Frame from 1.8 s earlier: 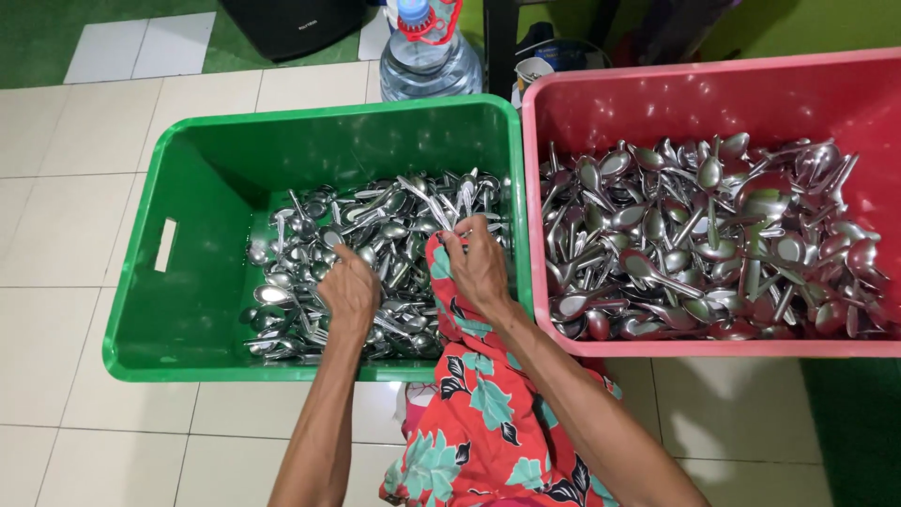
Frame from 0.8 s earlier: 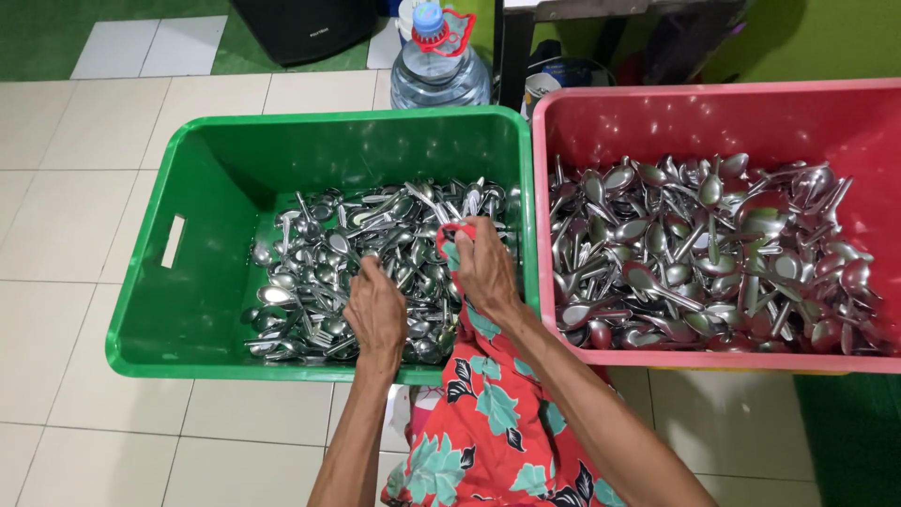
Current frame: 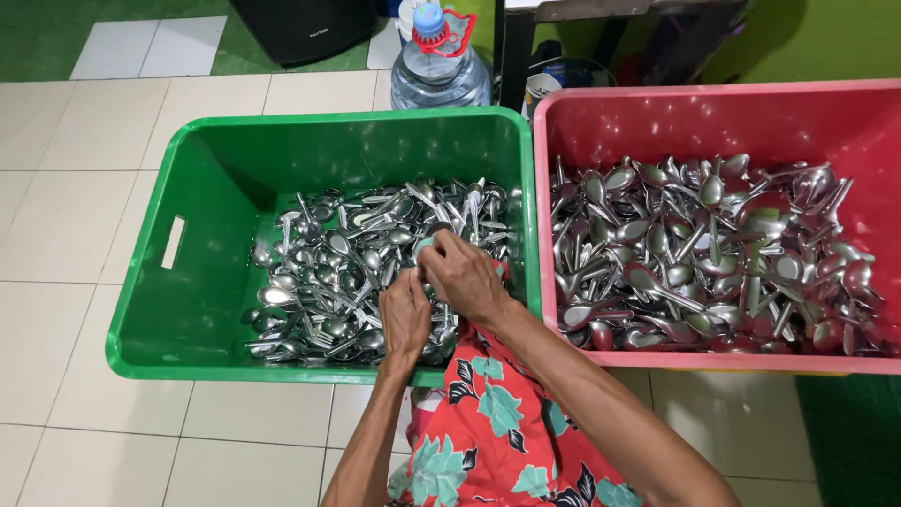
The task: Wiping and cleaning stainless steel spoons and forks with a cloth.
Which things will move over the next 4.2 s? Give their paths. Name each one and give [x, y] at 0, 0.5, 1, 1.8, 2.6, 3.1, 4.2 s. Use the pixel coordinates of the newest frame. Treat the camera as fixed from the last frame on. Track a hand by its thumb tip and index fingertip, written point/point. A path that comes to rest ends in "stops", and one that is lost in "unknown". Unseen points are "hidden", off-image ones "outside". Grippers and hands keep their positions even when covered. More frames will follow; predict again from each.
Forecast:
steel soup spoon: [432, 245] [434, 267] [437, 244] [443, 245] [440, 265] [428, 260] [408, 240]
right hand: [430, 260]/[435, 263] [457, 239]/[455, 237] [430, 265]/[432, 262] [439, 264]/[435, 260] [451, 238]/[453, 236] [449, 243]/[452, 222] [438, 273]/[443, 267]

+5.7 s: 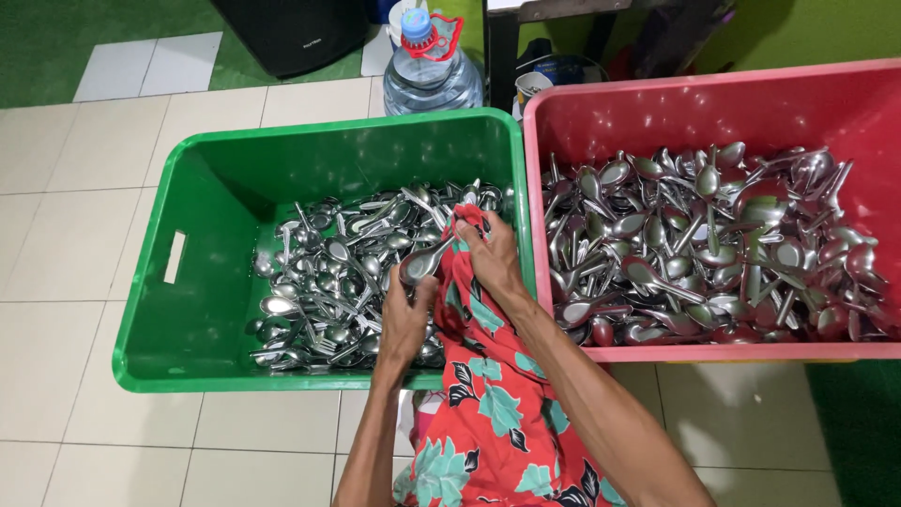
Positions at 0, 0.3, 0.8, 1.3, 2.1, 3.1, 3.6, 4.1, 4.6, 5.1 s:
red floral cloth: [496, 399] [496, 399] [496, 403] [498, 418] [496, 406] [498, 407] [499, 404] [498, 409] [500, 410] [498, 420]
steel soup spoon: [428, 261] [426, 270] [435, 276] [406, 285] [385, 265] [439, 268] [455, 240] [428, 254] [397, 266] [400, 259]
left hand: [435, 269]/[425, 271] [462, 295]/[454, 314] [450, 279]/[435, 267] [388, 272]/[416, 277] [388, 276]/[401, 277] [434, 285]/[441, 296] [475, 296]/[431, 251] [415, 244]/[438, 236] [370, 238]/[382, 225] [370, 231]/[409, 223]
right hand: [455, 225]/[458, 224] [456, 230]/[459, 234] [451, 230]/[462, 228] [421, 282]/[414, 284] [446, 246]/[449, 247] [446, 250]/[448, 235] [455, 242]/[456, 246] [421, 273]/[419, 275] [424, 289]/[427, 301] [412, 304]/[413, 294]

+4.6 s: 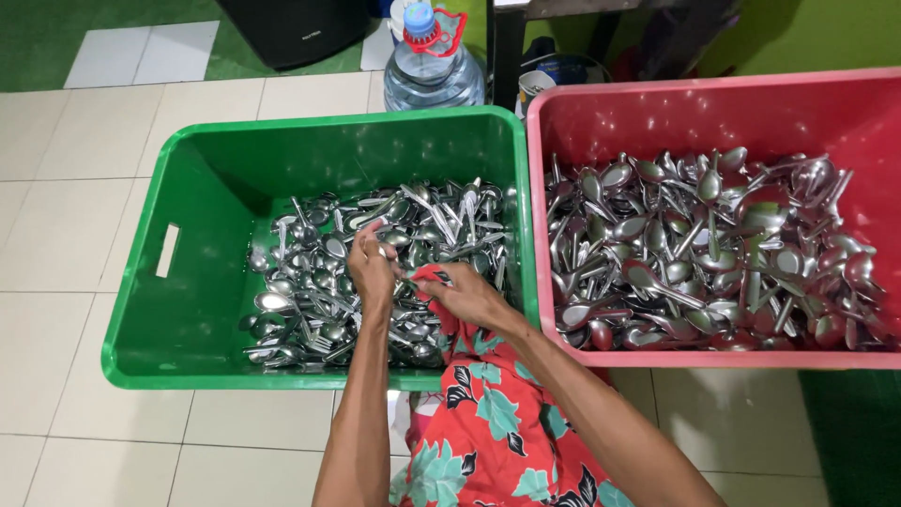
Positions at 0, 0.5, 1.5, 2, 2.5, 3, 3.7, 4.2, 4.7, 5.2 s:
red floral cloth: [497, 413] [495, 422] [492, 417] [493, 415] [495, 417] [494, 425] [494, 426] [493, 413] [491, 398] [492, 393]
steel soup spoon: [396, 266] [399, 259] [426, 254] [444, 254] [406, 257] [410, 259] [366, 254] hidden hidden hidden
left hand: [368, 237]/[381, 224] [369, 230]/[408, 223] [412, 230]/[429, 223] [445, 243]/[445, 226] [379, 236]/[402, 230] [391, 233]/[418, 225] [343, 234]/[353, 236] [410, 233]/[410, 225] [422, 259]/[418, 264] [429, 265]/[435, 283]
right hand: [423, 290]/[426, 302] [411, 304]/[411, 294] [428, 260]/[429, 226] [452, 257]/[447, 257] [427, 290]/[418, 295] [420, 279]/[406, 271] [428, 307]/[437, 315] [450, 251]/[448, 258] [435, 259]/[445, 243] [477, 228]/[466, 232]

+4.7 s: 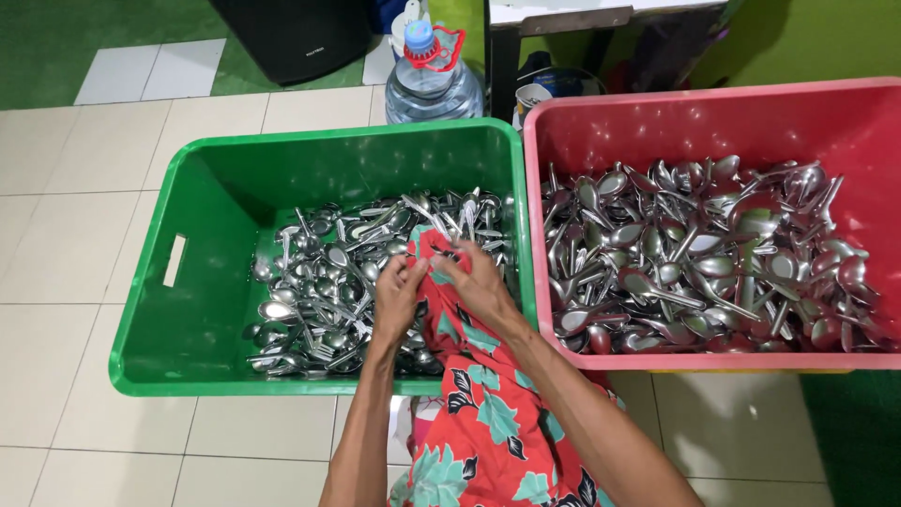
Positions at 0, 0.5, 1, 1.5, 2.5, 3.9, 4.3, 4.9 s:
red floral cloth: [493, 399] [494, 394] [492, 395] [491, 399] [492, 400] [500, 412] [499, 412] [501, 421]
long-handled steel spoon: hidden hidden hidden hidden [421, 298] [400, 283] [400, 284] [393, 290]
left hand: [424, 262]/[420, 267] [431, 268]/[437, 286] [398, 266]/[404, 268] [431, 270]/[430, 268] [433, 295]/[430, 298] [391, 286]/[405, 293] [398, 297]/[398, 304] [387, 282]/[389, 291]
right hand: [437, 262]/[447, 247] [478, 231]/[468, 235] [430, 265]/[435, 274] [453, 257]/[451, 273] [463, 263]/[468, 262] [458, 260]/[448, 242] [450, 258]/[455, 254] [422, 301]/[423, 295]

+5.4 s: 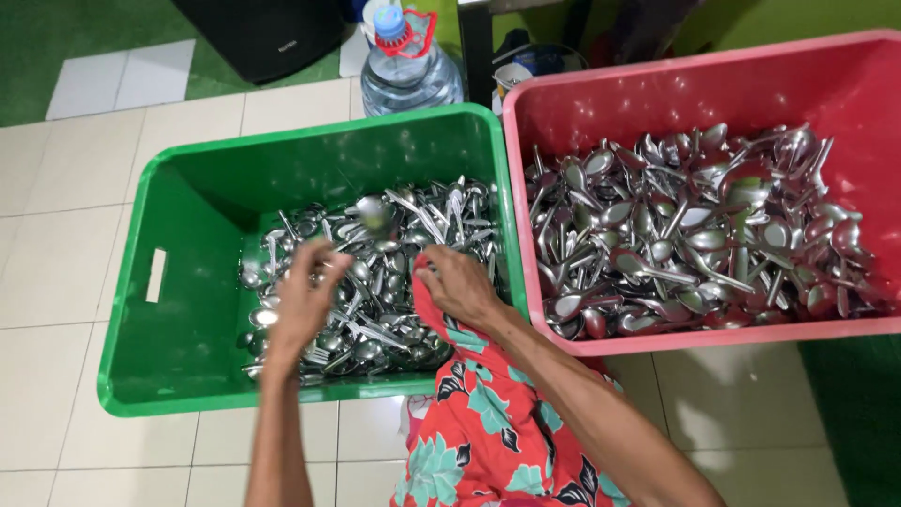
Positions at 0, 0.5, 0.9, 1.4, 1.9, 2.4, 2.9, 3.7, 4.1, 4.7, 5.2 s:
red floral cloth: [493, 414] [490, 406] [488, 403] [486, 403] [484, 401] [484, 405] [486, 407] [488, 408] [485, 391] [488, 406] [489, 409]
long-handled steel spoon: [360, 225] [391, 221] [398, 234] [415, 281] [422, 271] [420, 270] [420, 263] [420, 247] [423, 240] [411, 255] [372, 283]
left hand: [348, 254]/[337, 249] [415, 249]/[438, 243] [395, 268]/[418, 273] [402, 285]/[417, 312] [403, 282]/[418, 294] [411, 283]/[421, 295] [407, 283]/[412, 286] [401, 281]/[415, 291] [410, 275]/[426, 291] [409, 249]/[421, 233] [342, 231]/[372, 228]
right hand: [421, 275]/[421, 264] [424, 279]/[425, 276] [446, 242]/[445, 217] [444, 238]/[442, 224] [433, 240]/[440, 230] [426, 252]/[428, 248] [419, 261]/[420, 253] [417, 260]/[419, 255] [436, 222]/[437, 217] [403, 286]/[416, 293] [420, 266]/[423, 274]

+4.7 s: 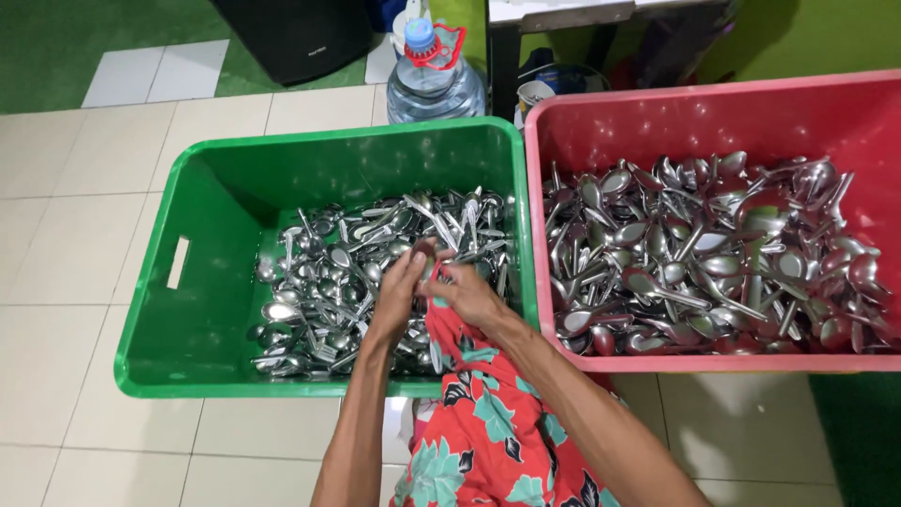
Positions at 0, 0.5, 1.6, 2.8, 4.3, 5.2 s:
red floral cloth: [496, 415] [495, 419] [495, 427] [492, 435] [492, 409] [489, 411]
long-handled steel spoon: [425, 262] [384, 287] [299, 269] hidden hidden hidden
steel spoon: hidden hidden hidden hidden [386, 255] [412, 262]
left hand: [423, 255]/[435, 240] [357, 234]/[387, 233] [270, 262]/[286, 255] [404, 265]/[409, 262] [379, 265]/[380, 266] [395, 252]/[400, 260]
right hand: [416, 292]/[428, 300] [433, 273]/[435, 281] [427, 323]/[435, 335] [428, 338]/[440, 348] [462, 255]/[460, 262] [441, 258]/[438, 257]

